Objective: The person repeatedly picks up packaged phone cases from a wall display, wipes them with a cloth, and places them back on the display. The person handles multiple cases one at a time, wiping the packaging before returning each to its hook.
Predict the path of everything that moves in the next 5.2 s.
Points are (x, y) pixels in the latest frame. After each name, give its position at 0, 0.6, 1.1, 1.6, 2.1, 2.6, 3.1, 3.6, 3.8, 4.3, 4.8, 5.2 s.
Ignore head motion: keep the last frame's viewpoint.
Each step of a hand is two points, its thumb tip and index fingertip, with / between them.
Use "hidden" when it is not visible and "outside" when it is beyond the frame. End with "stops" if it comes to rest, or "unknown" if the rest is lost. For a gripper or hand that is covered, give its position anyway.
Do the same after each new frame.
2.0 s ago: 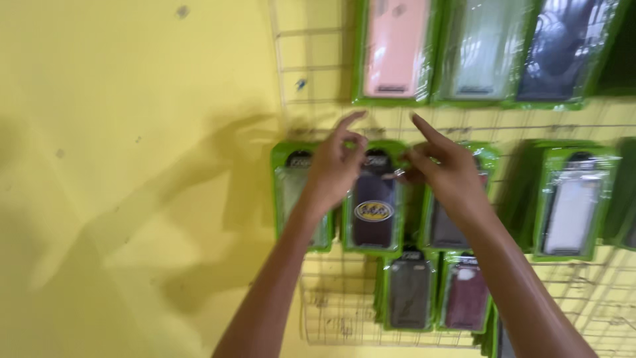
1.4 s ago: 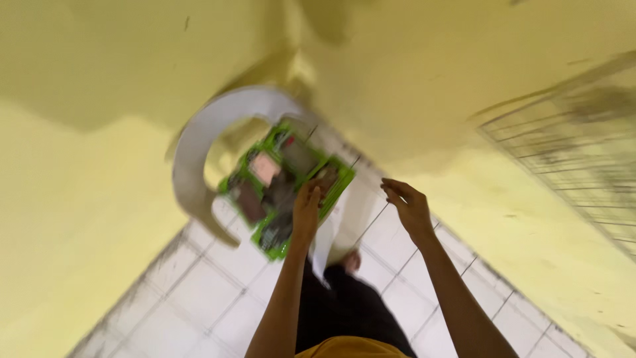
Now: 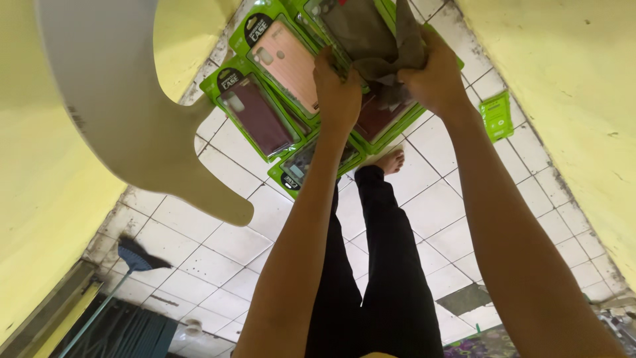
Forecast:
dark olive wiping cloth: (397, 65) (404, 101) outside (355, 345) (570, 291) outside (339, 238) (335, 176) (339, 118) (341, 151) (345, 208) (345, 208)
packaged grey phone case with red sticker: (358, 25) (368, 50) (403, 166) (412, 167) (491, 193) (472, 223) (360, 112) (230, 166) (244, 191) (323, 184) outside hidden
left hand: (351, 66)/(329, 46) (348, 67)/(341, 60) (374, 169)/(376, 143) (355, 169)/(383, 142) (449, 165)/(456, 105) (448, 189)/(475, 172) (321, 84)/(363, 85) (193, 152)/(230, 136) (212, 183)/(247, 165) (301, 166)/(336, 161) (635, 347)/outside unknown
right hand: (406, 75)/(418, 27) (398, 114)/(408, 81) (568, 246)/(592, 220) (385, 308)/(387, 254) (482, 251)/(514, 199) outside (351, 253)/(338, 193) (332, 181)/(345, 166) (340, 130)/(353, 126) (374, 161)/(381, 144) outside outside

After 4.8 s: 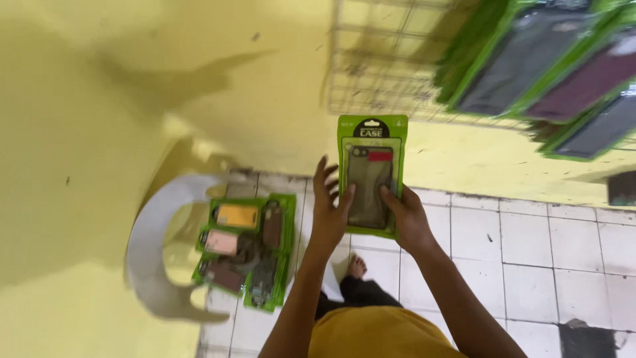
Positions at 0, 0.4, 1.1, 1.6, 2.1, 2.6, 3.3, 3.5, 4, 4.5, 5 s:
dark olive wiping cloth: (246, 251) (246, 251) (246, 251) (246, 251) (246, 251) (246, 251) (266, 231) (289, 240) (264, 237) (272, 241) (290, 214)
packaged grey phone case with red sticker: (371, 177) (514, 131) hidden hidden hidden hidden hidden hidden hidden hidden hidden
packaged pink ribbed phone case: (221, 242) (221, 242) (221, 242) (221, 242) (221, 242) (221, 242) (221, 242) (221, 242) (239, 238) (245, 244) (312, 238)
left hand: (349, 186)/(325, 160) (507, 170)/(500, 104) unknown
right hand: (381, 186)/(373, 181) (510, 193)/(520, 159) unknown

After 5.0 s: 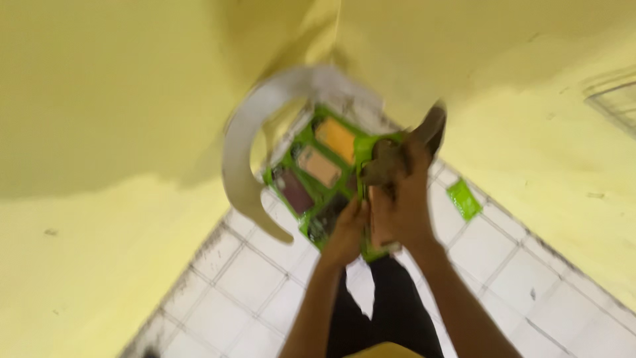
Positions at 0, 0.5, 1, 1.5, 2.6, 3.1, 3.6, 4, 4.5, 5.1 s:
dark olive wiping cloth: (396, 156) (390, 194) (405, 218) (482, 178) (351, 182) (337, 169) (306, 183) stops
packaged pink ribbed phone case: (383, 199) (351, 153) (411, 168) (402, 193) (291, 156) (294, 225) (344, 203) (511, 231) outside hidden
left hand: (366, 203)/(369, 188) (329, 150)/(338, 146) (369, 164)/(410, 171) (380, 173)/(406, 173) (269, 162)/(289, 152) (273, 230)/(295, 224) (337, 209)/(348, 196) (458, 235)/(463, 209) outside unknown
right hand: (386, 186)/(401, 153) (385, 226)/(379, 203) (390, 224)/(408, 189) (465, 171)/(483, 138) (353, 195)/(357, 186) (337, 179)/(345, 177) (364, 213)/(360, 206) (508, 239)/(491, 224) outside unknown

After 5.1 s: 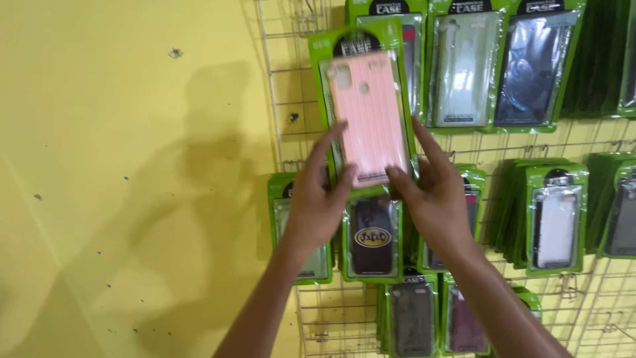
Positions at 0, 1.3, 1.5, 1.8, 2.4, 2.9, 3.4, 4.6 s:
packaged pink ribbed phone case: (366, 111) (329, 28) (327, 38) (330, 58) hidden hidden hidden hidden
left hand: (357, 166)/(343, 122) (321, 72)/(300, 40) (324, 88)/(299, 50) (305, 121)/(277, 93) outside outside outside outside
right hand: (391, 170)/(415, 121) (328, 120)/(361, 69) (327, 131)/(352, 82) (334, 158)/(345, 120) outside outside outside outside

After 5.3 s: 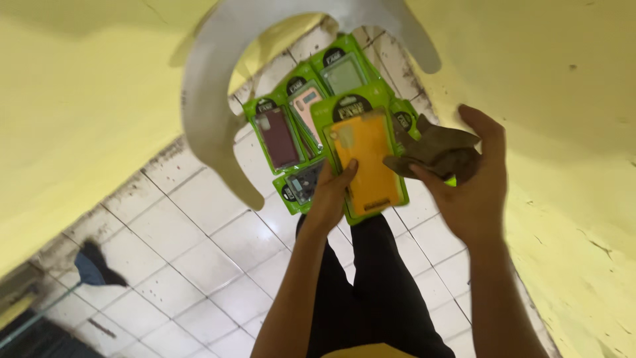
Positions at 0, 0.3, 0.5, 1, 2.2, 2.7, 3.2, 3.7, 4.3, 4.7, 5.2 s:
dark olive wiping cloth: (437, 151) (381, 159) (355, 177) (383, 217) (391, 132) (326, 202) (308, 135) (293, 164) stops
packaged orange phone case: (362, 159) (370, 171) (351, 151) (366, 107) (343, 131) (232, 184) (259, 226) (330, 215) outside hidden hidden
left hand: (352, 164)/(352, 149) (356, 180)/(379, 168) (325, 169)/(351, 155) (320, 117)/(359, 102) (335, 135)/(367, 126) (206, 160)/(232, 151) (246, 206)/(268, 200) (316, 204)/(300, 173) outside unknown
right hand: (415, 176)/(448, 132) (364, 173)/(391, 126) (342, 192)/(351, 151) (360, 236)/(393, 195) (358, 193)/(360, 136) (333, 207)/(325, 194) (313, 153)/(318, 134) (339, 222)/(343, 201) outside unknown

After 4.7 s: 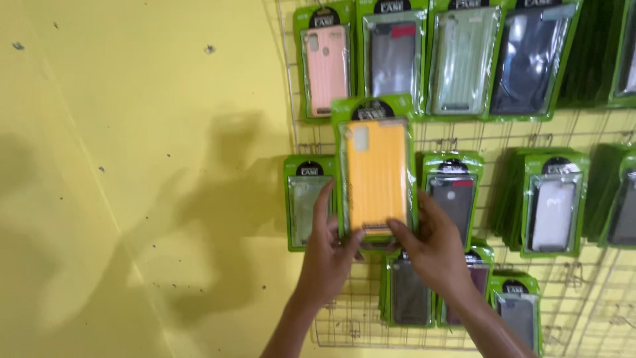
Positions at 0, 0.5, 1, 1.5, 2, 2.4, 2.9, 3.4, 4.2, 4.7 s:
packaged orange phone case: (377, 171) (356, 24) (358, 9) (365, 29) hidden hidden hidden hidden hidden hidden
left hand: (361, 231)/(330, 184) (339, 85)/(326, 42) (345, 67)/(332, 21) (345, 102)/(338, 59) (231, 237)/(229, 223) outside outside outside outside outside
right hand: (393, 223)/(414, 186) (368, 81)/(384, 29) (360, 76)/(383, 16) (361, 109)/(382, 55) (299, 214)/(296, 198) outside outside outside outside outside

